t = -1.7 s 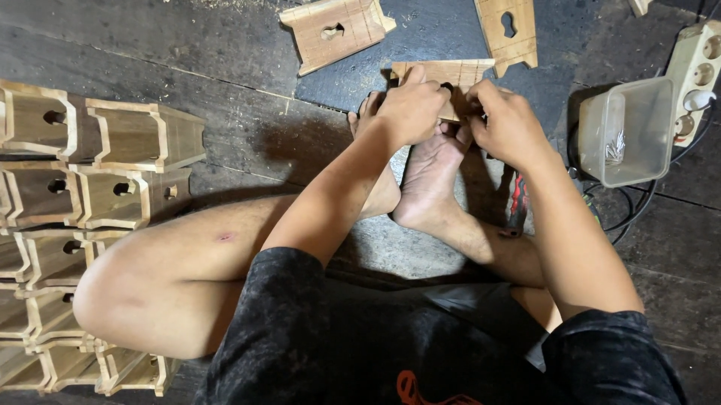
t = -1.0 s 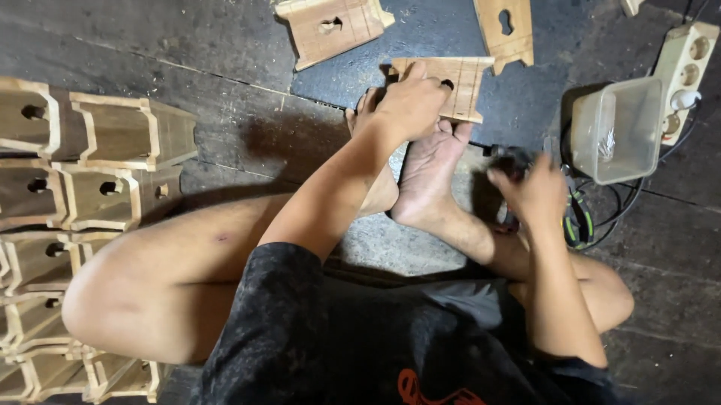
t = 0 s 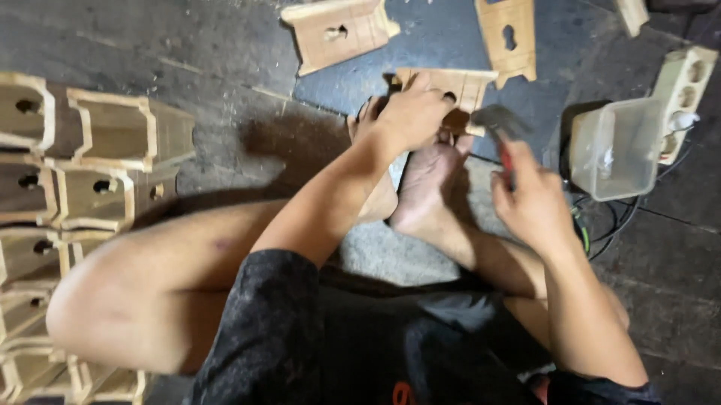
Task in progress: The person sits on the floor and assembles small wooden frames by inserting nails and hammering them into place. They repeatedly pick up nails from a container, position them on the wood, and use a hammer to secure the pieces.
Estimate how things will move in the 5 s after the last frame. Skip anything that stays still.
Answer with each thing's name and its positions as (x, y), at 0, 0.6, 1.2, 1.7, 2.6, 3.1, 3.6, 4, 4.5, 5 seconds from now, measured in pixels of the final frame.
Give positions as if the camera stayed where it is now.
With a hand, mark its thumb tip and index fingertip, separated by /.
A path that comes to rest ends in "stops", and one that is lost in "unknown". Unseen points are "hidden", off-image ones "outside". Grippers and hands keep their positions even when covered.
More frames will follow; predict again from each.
claw hammer with red and black handle: (505, 146) (524, 156) (491, 150) (489, 153) (520, 186) (515, 199) stops
wooden frame with keyhole cutout: (446, 99) (451, 93) (449, 89) (449, 79) (445, 97) (438, 94) (436, 96) (437, 93) (440, 96) (428, 93)
small metal nail: hidden hidden hidden hidden hidden hidden (620, 139) (632, 165) (528, 134) (426, 106)
left hand: (431, 123)/(445, 117) (438, 118)/(438, 121) (437, 114)/(436, 116) (444, 93)/(445, 89) (438, 118)/(435, 111) (394, 112)/(401, 89) (395, 114)/(393, 102) (395, 112)/(398, 106) (391, 116)/(393, 95) (396, 113)/(394, 110)
right hand: (498, 179)/(502, 139) (498, 177)/(515, 168) (480, 179)/(496, 147) (477, 173)/(489, 141) (508, 206)/(534, 170) (603, 166)/(593, 153) (623, 138)/(629, 136) (627, 165)/(638, 150) (529, 130)/(551, 114) (434, 105)/(444, 81)

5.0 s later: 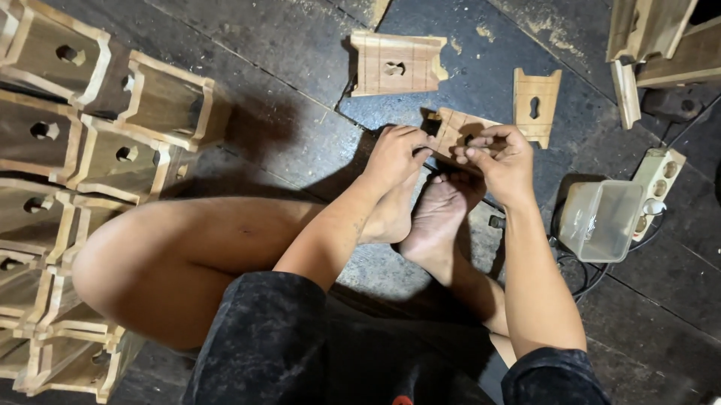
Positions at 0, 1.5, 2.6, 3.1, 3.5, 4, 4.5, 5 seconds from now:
claw hammer with red and black handle: (498, 231) (498, 231) (488, 177) (491, 196) (489, 182) (494, 198) (461, 169) (498, 242)
left hand: (431, 150)/(430, 147) (432, 144)/(432, 130) (423, 142)/(430, 140) (426, 144)/(429, 145) (426, 143)/(427, 138) (424, 133)/(424, 132) (421, 140)/(423, 137) (456, 168)/(479, 121)
right hand: (467, 150)/(482, 132) (495, 188)/(533, 171) (476, 205)/(486, 191) (468, 208)/(475, 203) (470, 204)/(478, 192) (467, 206)/(484, 196) (453, 199)/(455, 181) (490, 263)/(500, 239)

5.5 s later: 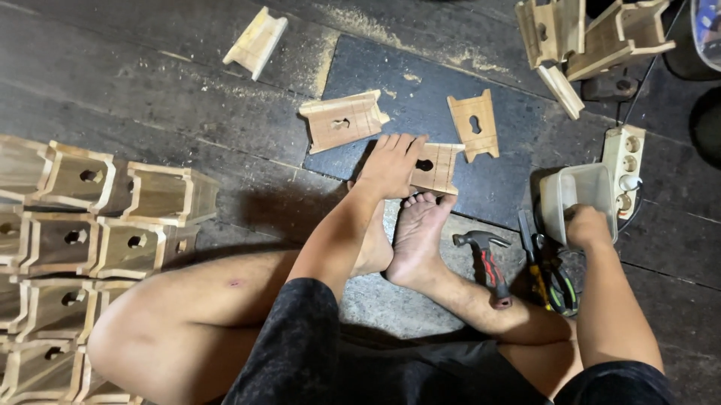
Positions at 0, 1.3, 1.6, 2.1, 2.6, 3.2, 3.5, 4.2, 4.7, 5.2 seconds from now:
claw hammer with red and black handle: (488, 264) (488, 264) (488, 264) (488, 264) (488, 264) (468, 219) (462, 207) (440, 202) (455, 216) (475, 229)
left hand: (408, 182)/(424, 136) (414, 192)/(424, 142) (416, 195)/(425, 143) (411, 187)/(425, 145) (414, 190)/(424, 140) (408, 182)/(423, 138) (410, 172)/(423, 140) (411, 177)/(421, 146) stops
right hand: (570, 222)/(563, 216) (445, 196)/(454, 175) (439, 188)/(449, 172) (428, 188)/(433, 175) (434, 210)/(468, 185) (453, 243)/(476, 223) (450, 229)/(460, 231) (421, 211)/(442, 173) (450, 230)/(459, 216) (471, 247)/(489, 213)

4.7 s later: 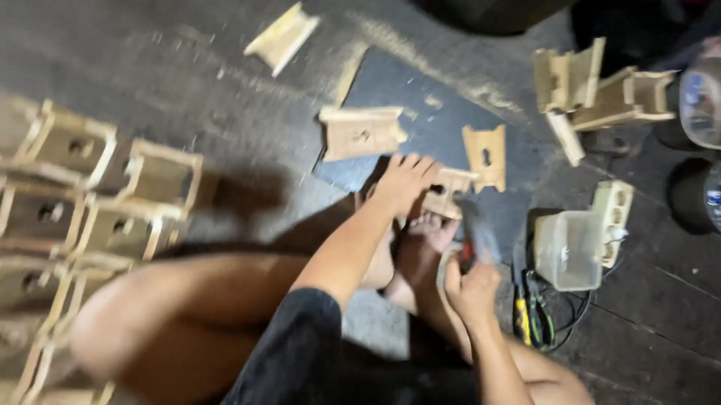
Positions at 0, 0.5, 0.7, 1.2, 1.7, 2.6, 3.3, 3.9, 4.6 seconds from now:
claw hammer with red and black handle: (471, 242) (500, 264) (513, 295) (567, 311) stops
wooden frame with keyhole cutout: (438, 190) (438, 180) (451, 174) (427, 186) (442, 183) (440, 194) (439, 205) (438, 204) (443, 205)
flat wooden panel with keyhole cutout: (486, 158) (486, 158) (486, 158) (486, 158) (486, 158) (490, 149) (444, 185) (440, 198) (445, 201)
left hand: (428, 195)/(438, 166) (428, 199)/(435, 155) (473, 178)/(439, 145) (444, 161)/(429, 139) (430, 187)/(419, 130) (423, 216)/(446, 156) (429, 178)/(422, 110) (429, 223)/(453, 176) (441, 228)/(458, 179)
right hand: (458, 253)/(468, 240) (477, 272)/(498, 240) (492, 292)/(492, 280) (545, 250)/(556, 247) (565, 247)/(565, 240) (477, 172)/(482, 172) (458, 221)/(480, 183) (491, 223)/(523, 194) (553, 242)/(546, 246)

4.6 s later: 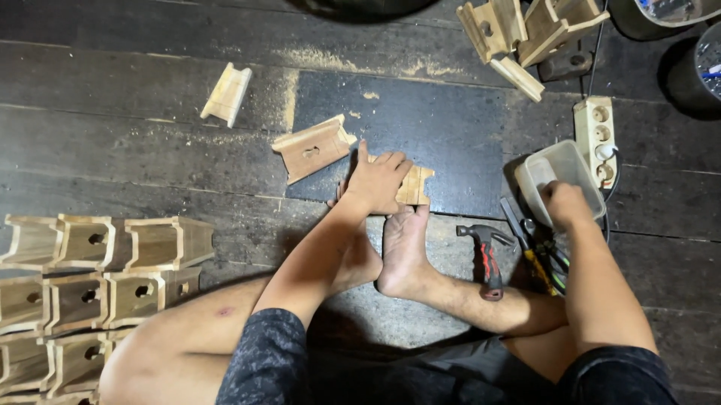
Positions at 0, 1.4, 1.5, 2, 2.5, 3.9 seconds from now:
claw hammer with red and black handle: (488, 259) (488, 259) (488, 259) (488, 259) (488, 259) (441, 213)
right hand: (542, 191)/(540, 197) (431, 201)/(430, 199) (426, 199)/(425, 198) (423, 198)/(421, 200) (418, 208)/(427, 188) (439, 237)/(448, 215)

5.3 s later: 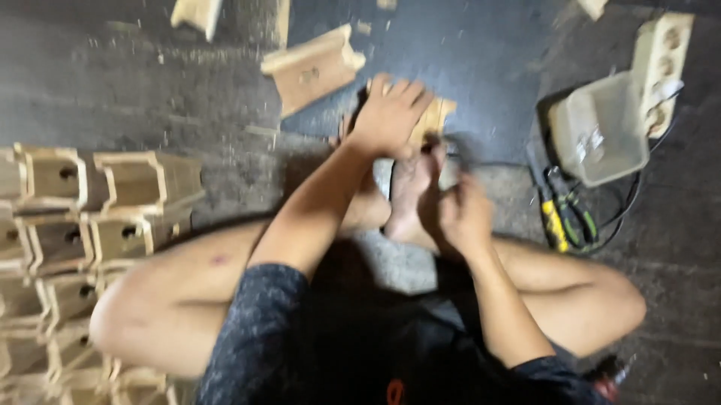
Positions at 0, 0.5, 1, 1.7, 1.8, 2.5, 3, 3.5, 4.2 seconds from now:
claw hammer with red and black handle: (455, 166) (455, 168) (456, 162) (497, 187) (492, 192) (482, 210) stops
wooden frame with keyhole cutout: (421, 121) (424, 126) (419, 121) (422, 114) (417, 107) (420, 93) (419, 116) (416, 116) (414, 112)
flat wooden panel with keyhole cutout: (426, 118) (429, 123) (424, 117) (426, 111) (421, 104) (420, 88) (419, 112) (415, 112) (413, 109)
left hand: (411, 152)/(429, 98) (418, 151)/(431, 102) (421, 141)/(428, 97) (413, 143)/(437, 90) (407, 130)/(443, 92) (407, 132)/(406, 74) (381, 142)/(401, 89) (375, 140)/(388, 92) (377, 146)/(381, 104)
right hand: (449, 196)/(454, 180) (445, 192)/(455, 166) (447, 189)/(457, 164) (481, 203)/(507, 168) (481, 203)/(503, 175) (568, 143)/(569, 137) (589, 134)/(592, 129) (571, 127)/(567, 109) (398, 136)/(393, 120)

